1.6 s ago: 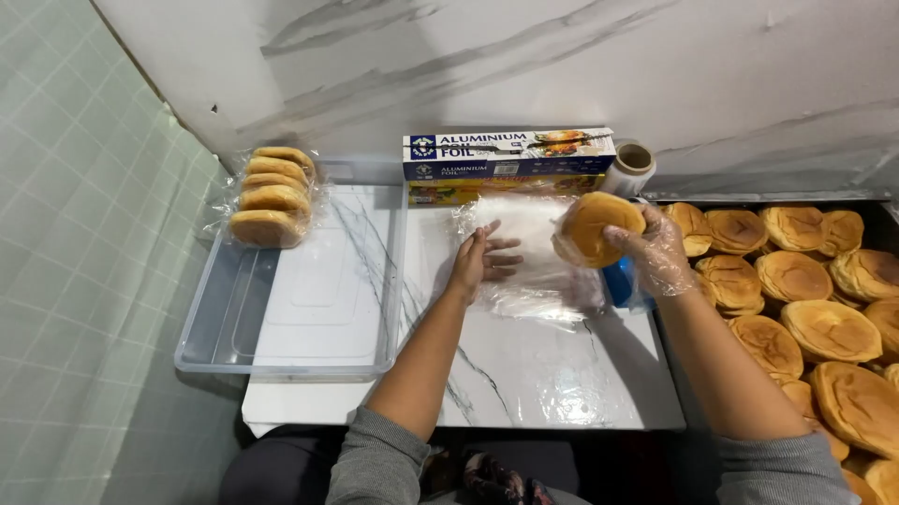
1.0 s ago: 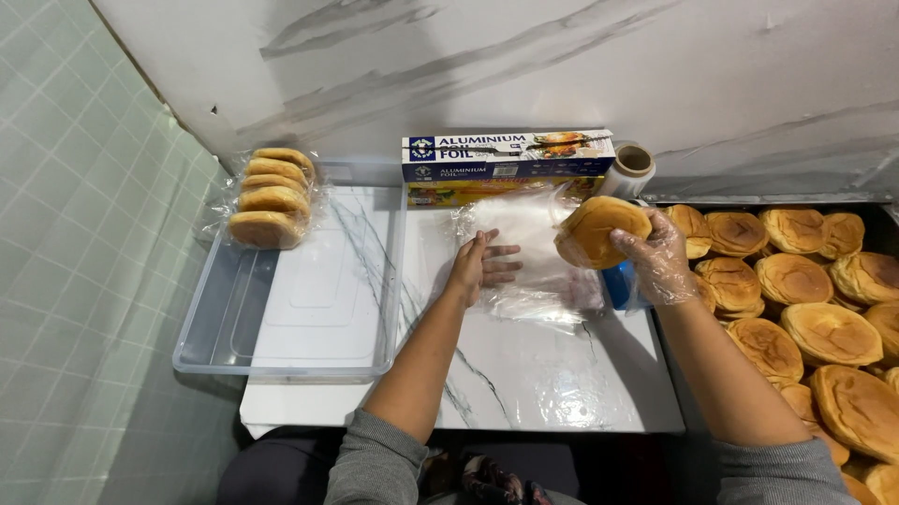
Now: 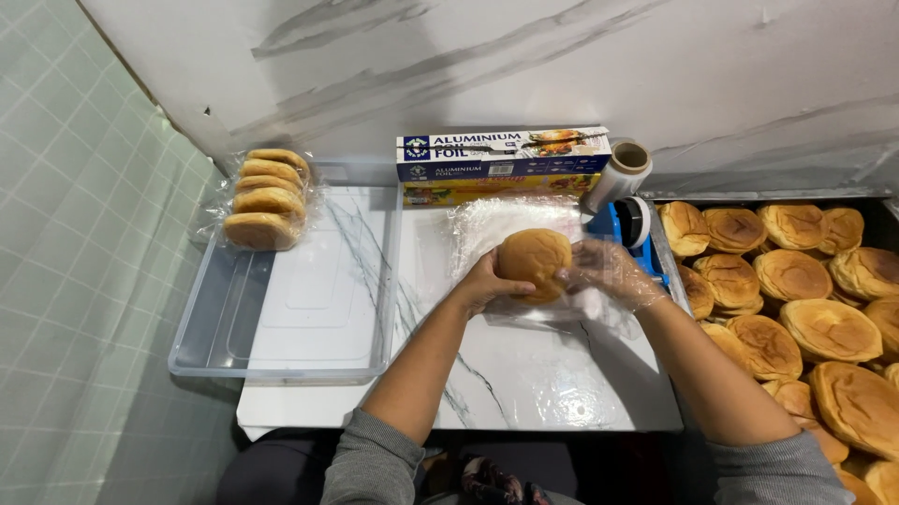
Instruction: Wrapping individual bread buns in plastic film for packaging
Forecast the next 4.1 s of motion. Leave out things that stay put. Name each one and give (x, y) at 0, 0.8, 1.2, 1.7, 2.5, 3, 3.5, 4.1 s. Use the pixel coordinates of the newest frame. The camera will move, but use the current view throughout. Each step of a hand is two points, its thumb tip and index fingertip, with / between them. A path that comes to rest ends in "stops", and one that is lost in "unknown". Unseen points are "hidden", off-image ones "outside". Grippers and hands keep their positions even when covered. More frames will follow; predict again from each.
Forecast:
golden bread bun: (534, 265) (501, 235) (491, 227) (537, 259) (525, 262) (528, 243) (522, 254) (522, 261)
clear plastic bag: (548, 269) (529, 242) (517, 224) (539, 258) (533, 262) (532, 246) (529, 254) (526, 262)
left hand: (533, 294)/(524, 248) (516, 254)/(495, 230) (514, 241)/(493, 226) (504, 242)/(505, 220) (498, 228)/(514, 234) (500, 226)/(510, 227) (506, 245)/(497, 254) (494, 263)/(488, 274)
right hand: (560, 277)/(560, 258) (615, 217)/(581, 238) (572, 251)/(569, 226) (577, 237)/(568, 233) (584, 235)/(583, 231) (585, 234)/(580, 230) (579, 238)/(576, 250) (568, 280)/(584, 275)

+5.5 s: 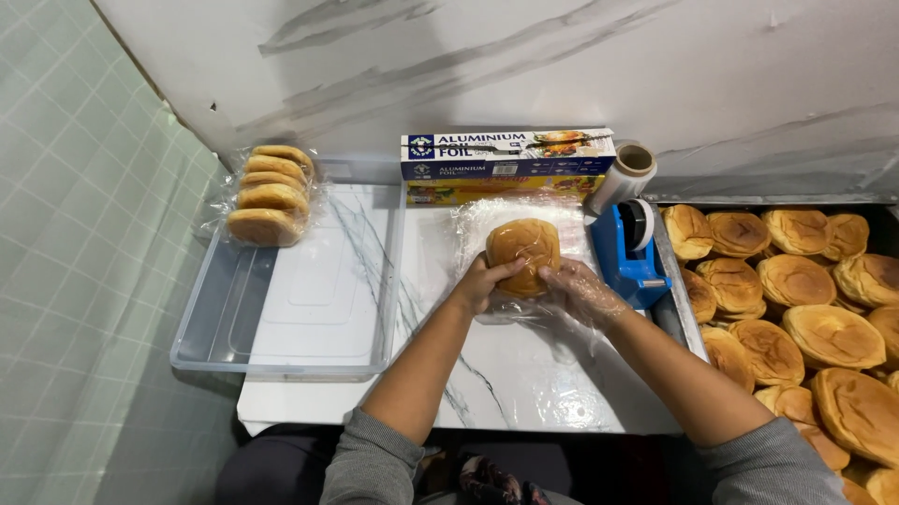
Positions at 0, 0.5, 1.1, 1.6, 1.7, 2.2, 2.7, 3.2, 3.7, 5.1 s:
golden bread bun: (523, 255) (492, 220) (275, 236) (273, 239) (268, 234) (260, 232) (269, 239) (263, 239) stops
clear plastic bag: (524, 258) (491, 213) (275, 239) (274, 241) (270, 237) (261, 234) (269, 240) (263, 241) (255, 243) (255, 243)
clear plastic bag: hidden hidden hidden hidden hidden hidden hidden hidden (522, 262) (541, 263)
left hand: (532, 262)/(523, 246) (505, 223)/(492, 210) (270, 259)/(272, 224) (250, 236)/(254, 223) (253, 247)/(231, 203) (262, 255)/(228, 194) (263, 254)/(230, 203) (267, 264)/(214, 194) (367, 262)/(347, 208) (523, 265)/(542, 265)
right hand: (531, 266)/(519, 264) (539, 276)/(543, 262) (530, 289)/(523, 266) (531, 288)/(522, 265) (531, 288)/(522, 264) (531, 288)/(523, 265) (530, 288)/(521, 266) (538, 289)/(524, 267) (541, 289)/(531, 265) (610, 221)/(567, 226)

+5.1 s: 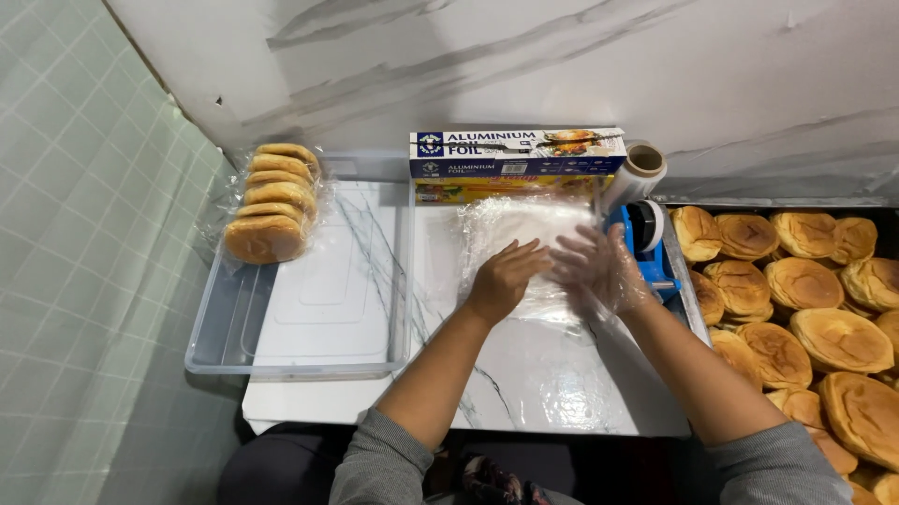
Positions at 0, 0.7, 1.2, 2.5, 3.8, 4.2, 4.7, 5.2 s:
clear plastic bag: (551, 264) (559, 266) (554, 272) (552, 269) (551, 246) (560, 250) (565, 269) (568, 253)
left hand: (531, 266)/(552, 266) (538, 261)/(537, 247) (538, 262)/(534, 256) (525, 258)/(504, 267) (529, 257)/(526, 234) (542, 271)/(543, 244) (542, 280)/(544, 248) (539, 271)/(533, 229)
right hand: (621, 222)/(576, 227) (595, 243)/(602, 214) (578, 254)/(580, 246) (579, 257)/(582, 254) (610, 266)/(585, 218) (604, 274)/(572, 218) (576, 285)/(574, 227) (583, 265)/(583, 208)

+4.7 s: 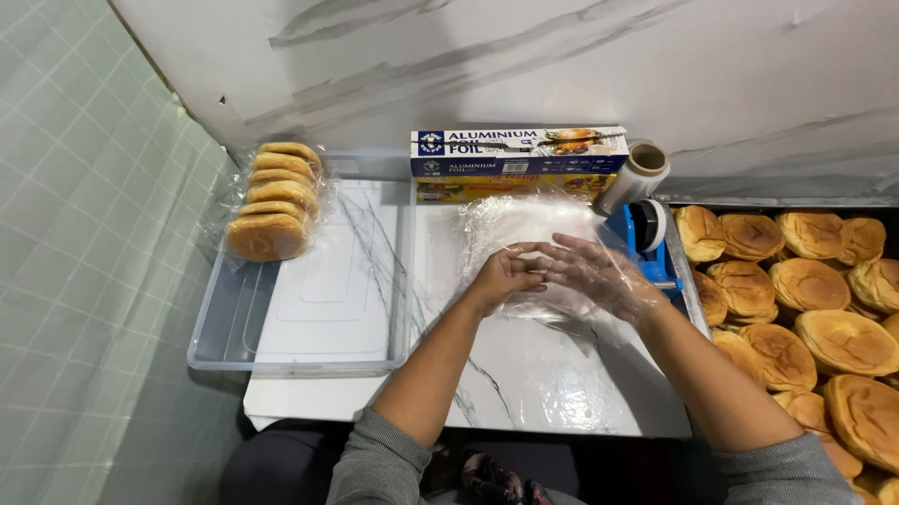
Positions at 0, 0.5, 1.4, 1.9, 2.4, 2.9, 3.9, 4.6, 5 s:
clear plastic bag: (565, 269) (568, 253) (568, 297) (567, 302) (573, 304) (565, 298) (552, 273) stops
left hand: (542, 280)/(545, 248) (539, 271)/(533, 229) (529, 257)/(529, 227) (530, 255)/(546, 242) (526, 254)/(539, 232) (527, 252)/(533, 232) (498, 242)/(508, 228) stops
right hand: (576, 285)/(574, 227) (583, 265)/(583, 208) (548, 297)/(530, 245) (544, 300)/(526, 284) (553, 308)/(519, 256) (556, 300)/(537, 237) (703, 314)/(719, 282) (720, 291)/(761, 297) (722, 277)/(772, 304)

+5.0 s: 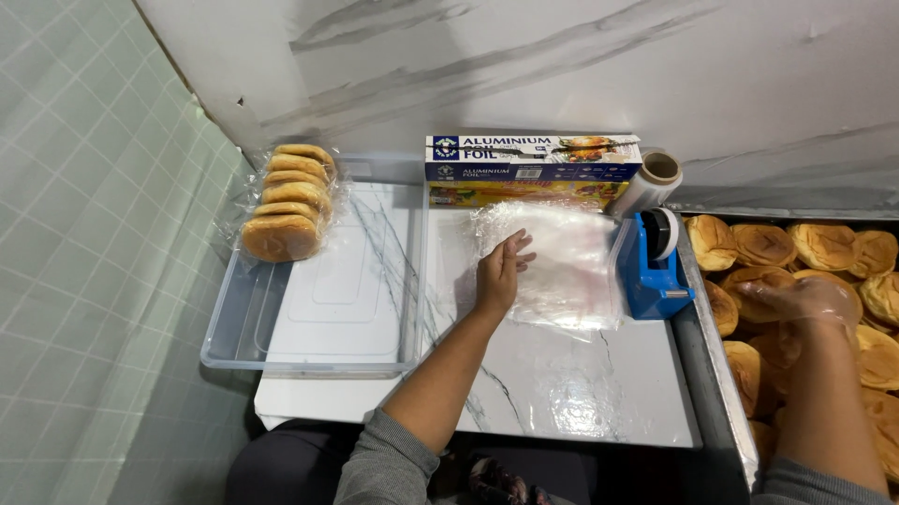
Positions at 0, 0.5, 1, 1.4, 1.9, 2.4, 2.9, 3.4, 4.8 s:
golden bread bun: (759, 293) (774, 210) (596, 273) (590, 280) (568, 272) (564, 263) (549, 262) (529, 243) (574, 292)
clear plastic bag: (565, 275) (562, 274) (555, 278) (566, 286) (572, 284) (578, 277) (570, 273) (558, 248) (568, 289)
left hand: (511, 244)/(524, 230) (505, 241)/(519, 230) (528, 246)/(536, 236) (563, 285)/(550, 249) (562, 291)/(552, 260) (560, 298)/(546, 247) (557, 284)/(544, 254) (542, 256)/(518, 238) (545, 260)/(548, 244)
right hand: (733, 283)/(783, 311) (766, 209)/(808, 197) (588, 270)/(600, 245) (589, 270)/(599, 243) (600, 271)/(602, 242) (585, 281)/(588, 257) (584, 282)/(574, 266) (600, 269)/(604, 265) (595, 262)/(595, 256)

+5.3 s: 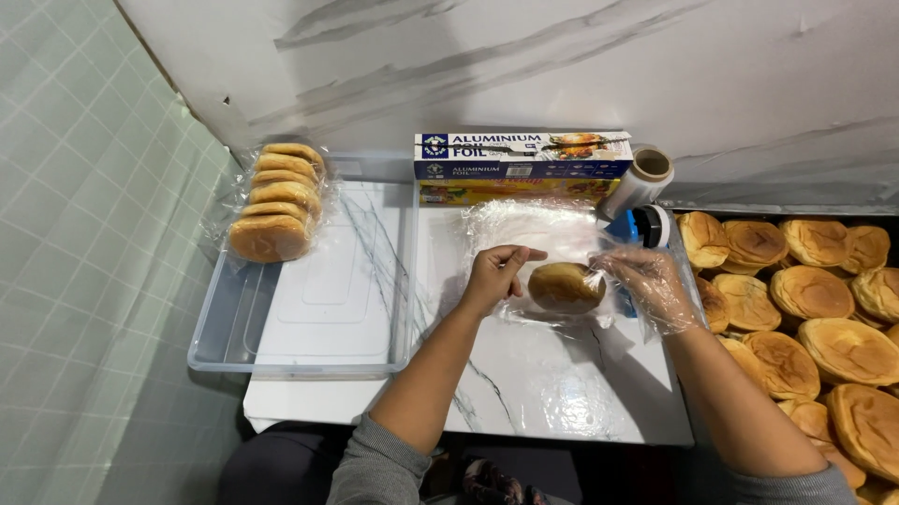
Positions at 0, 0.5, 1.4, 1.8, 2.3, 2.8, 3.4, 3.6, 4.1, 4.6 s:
golden bread bun: (566, 288) (540, 261) (537, 267) (535, 263) (532, 263) (546, 260) (559, 282) (561, 274) (326, 248) (282, 256)
clear plastic bag: (562, 285) (547, 263) (542, 269) (537, 266) (534, 264) (546, 260) (565, 282) (568, 275) (325, 251) (283, 260)
left hand: (527, 244)/(539, 250) (525, 244)/(529, 248) (515, 266)/(503, 283) (511, 261)/(505, 279) (510, 244)/(525, 260) (554, 278)/(542, 251) (559, 305)/(558, 263) (564, 299)/(558, 255) (315, 280)/(329, 241) (272, 274)/(275, 243)
right hand: (599, 261)/(600, 254) (585, 260)/(584, 252) (586, 282)/(596, 259) (526, 307)/(523, 272) (539, 290)/(538, 243) (555, 266)/(548, 260) (623, 234)/(614, 240) (565, 260)/(576, 265) (552, 296)/(546, 266) (555, 298)/(548, 266)

